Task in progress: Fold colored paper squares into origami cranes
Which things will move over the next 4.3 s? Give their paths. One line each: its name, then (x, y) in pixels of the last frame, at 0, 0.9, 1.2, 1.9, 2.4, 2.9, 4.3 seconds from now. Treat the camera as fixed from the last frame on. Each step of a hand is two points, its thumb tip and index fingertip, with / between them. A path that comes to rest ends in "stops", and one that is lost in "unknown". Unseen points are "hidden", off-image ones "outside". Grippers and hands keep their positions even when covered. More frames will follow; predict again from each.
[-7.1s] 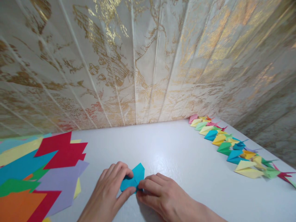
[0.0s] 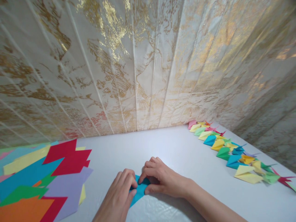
left hand: (134, 187)/(137, 194) (135, 197)/(139, 193) (133, 196)/(138, 195) (135, 199)/(139, 193) (135, 195)/(138, 196) (129, 187)/(129, 192) (119, 197)/(130, 180)
right hand: (142, 198)/(140, 186) (140, 192)/(139, 184) (140, 196)/(140, 185) (143, 195)/(139, 185) (140, 203)/(139, 185) (139, 186)/(139, 184) (150, 177)/(142, 176)

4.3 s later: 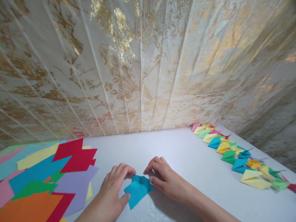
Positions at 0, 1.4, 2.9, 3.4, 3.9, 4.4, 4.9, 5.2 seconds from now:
folded turquoise origami paper: (138, 190) (140, 183) (142, 181) (140, 184) (139, 186) (143, 183) (139, 181) (139, 182)
left hand: (123, 195)/(134, 179) (133, 187)/(131, 194) (136, 185)/(139, 187) (128, 197)/(140, 188) (132, 197)/(139, 189) (130, 185)/(136, 189) (131, 183)/(135, 190) (132, 188)/(136, 190)
right hand: (154, 177)/(146, 176) (144, 180)/(148, 178) (142, 187)/(144, 174) (151, 178)/(148, 167) (148, 185)/(142, 181) (143, 192)/(138, 183) (139, 189)/(136, 183) (140, 188)/(136, 183)

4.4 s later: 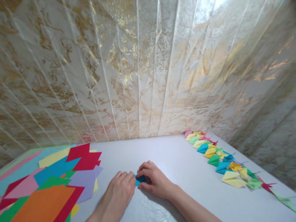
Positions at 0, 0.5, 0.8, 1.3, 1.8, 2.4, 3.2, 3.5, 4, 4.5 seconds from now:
folded turquoise origami paper: (139, 181) (136, 179) (136, 180) (135, 180) (135, 164) (136, 168) (142, 169) (145, 173) (145, 175) (138, 170)
left hand: (129, 182)/(134, 186) (129, 180)/(133, 186) (130, 184)/(133, 186) (130, 183)/(133, 186) (138, 167)/(135, 174) (137, 170)/(136, 174) (142, 178)/(139, 169) (141, 180)/(140, 169) (145, 178)/(143, 174) (134, 169)/(131, 172)
right hand: (138, 188)/(135, 180) (136, 186)/(133, 180) (136, 184)/(133, 180) (137, 183)/(133, 181) (141, 169)/(139, 172) (137, 173)/(138, 171) (142, 171)/(143, 171) (142, 173)/(142, 173) (143, 174)/(138, 173) (141, 175)/(135, 165)

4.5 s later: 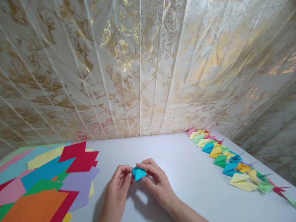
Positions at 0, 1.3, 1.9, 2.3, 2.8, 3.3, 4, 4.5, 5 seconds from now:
left hand: (134, 172)/(132, 175) (132, 169)/(137, 165) (136, 171)/(141, 169) (136, 172)/(138, 169) (138, 173)/(142, 168) (141, 178)/(143, 168) (138, 176)/(141, 168) (138, 177)/(142, 171) (141, 178)/(141, 173)
right hand: (143, 179)/(136, 168) (144, 177)/(139, 174) (141, 175)/(141, 178) (143, 175)/(144, 177) (144, 171)/(145, 174) (144, 171)/(140, 173) (144, 174)/(142, 174) (150, 173)/(145, 174) (150, 173)/(140, 177)

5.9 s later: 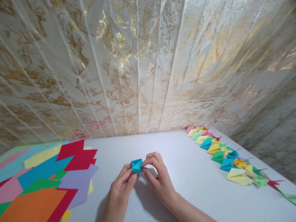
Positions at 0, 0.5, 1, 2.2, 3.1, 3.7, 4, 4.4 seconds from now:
folded turquoise origami paper: (137, 166) (137, 168) (137, 172) (134, 177) (138, 168) (139, 170) (138, 170) (139, 167)
left hand: (139, 173)/(142, 167) (138, 171)/(143, 168) (139, 175)/(142, 180) (137, 173)/(140, 181) (138, 174)/(144, 166) (139, 175)/(144, 170) (137, 172)/(143, 165) (137, 171)/(140, 173)
right hand: (145, 168)/(141, 169) (143, 172)/(138, 171) (144, 172)/(143, 175) (142, 175)/(142, 180) (141, 170)/(140, 173) (142, 169)/(139, 168) (141, 170)/(141, 173) (140, 170)/(140, 172)

